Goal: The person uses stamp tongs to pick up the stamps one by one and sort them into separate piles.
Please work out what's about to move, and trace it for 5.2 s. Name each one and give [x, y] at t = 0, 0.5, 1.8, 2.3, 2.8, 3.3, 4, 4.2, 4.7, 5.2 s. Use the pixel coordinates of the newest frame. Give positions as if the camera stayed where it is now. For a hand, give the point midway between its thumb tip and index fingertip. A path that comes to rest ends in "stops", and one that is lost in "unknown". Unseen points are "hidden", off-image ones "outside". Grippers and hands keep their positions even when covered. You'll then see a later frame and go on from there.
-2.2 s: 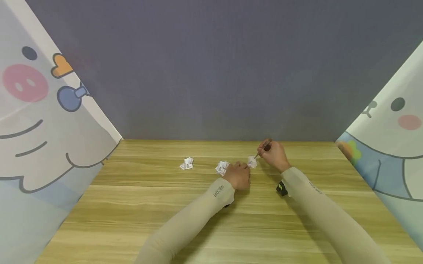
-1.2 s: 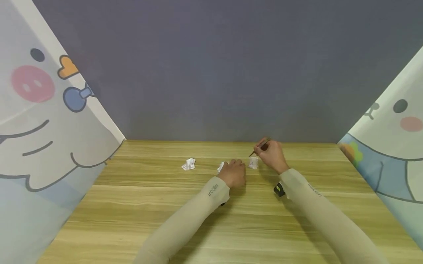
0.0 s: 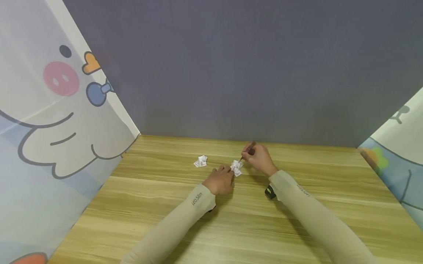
metal stamp tongs: [247, 153] [254, 147] [212, 148] [216, 148] [235, 148] [241, 150] [242, 150] [244, 146] [238, 142] [220, 144]
white printed stamp: [237, 165] [241, 160] [203, 160] stops
white printed stamp: hidden hidden hidden hidden [235, 169] [235, 169] [236, 167] [237, 163] [228, 155] [211, 156]
left hand: [234, 181] [234, 180] [205, 174] [205, 174] [212, 171] [234, 181] [234, 182] [234, 182] [221, 174] [206, 168]
right hand: [244, 155] [250, 149] [209, 150] [213, 148] [232, 151] [237, 154] [239, 153] [240, 149] [233, 144] [215, 145]

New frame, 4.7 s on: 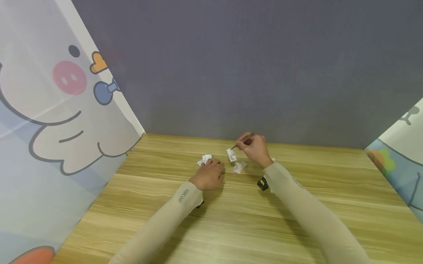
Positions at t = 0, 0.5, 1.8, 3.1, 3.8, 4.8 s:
metal stamp tongs: [242, 142] [224, 143] [225, 145] [248, 153] [248, 150] [281, 151]
white printed stamp: [231, 155] [215, 156] [207, 160] stops
pale pinkish stamp: hidden hidden hidden [240, 167] [240, 164] [269, 164]
left hand: [224, 173] [209, 168] [210, 172] [236, 181] [236, 181] [256, 179]
right hand: [237, 143] [219, 144] [220, 146] [245, 156] [244, 153] [278, 152]

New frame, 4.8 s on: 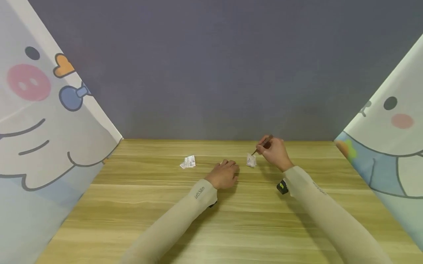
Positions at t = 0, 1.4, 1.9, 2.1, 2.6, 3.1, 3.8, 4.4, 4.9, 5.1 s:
metal stamp tongs: [261, 146] [264, 148] [263, 146] [260, 146] [249, 147] [236, 152] [237, 147] [257, 143] [263, 147] [262, 147]
pale pinkish stamp: hidden [224, 164] [224, 164] [224, 164] [224, 164] [224, 164] [226, 162] [245, 158] [252, 161] [252, 161]
left hand: [239, 175] [252, 177] [251, 175] [246, 174] [228, 175] [224, 177] [224, 177] [236, 174] [248, 176] [251, 176]
right hand: [258, 147] [261, 150] [260, 148] [257, 147] [245, 151] [234, 154] [234, 150] [254, 145] [260, 150] [260, 151]

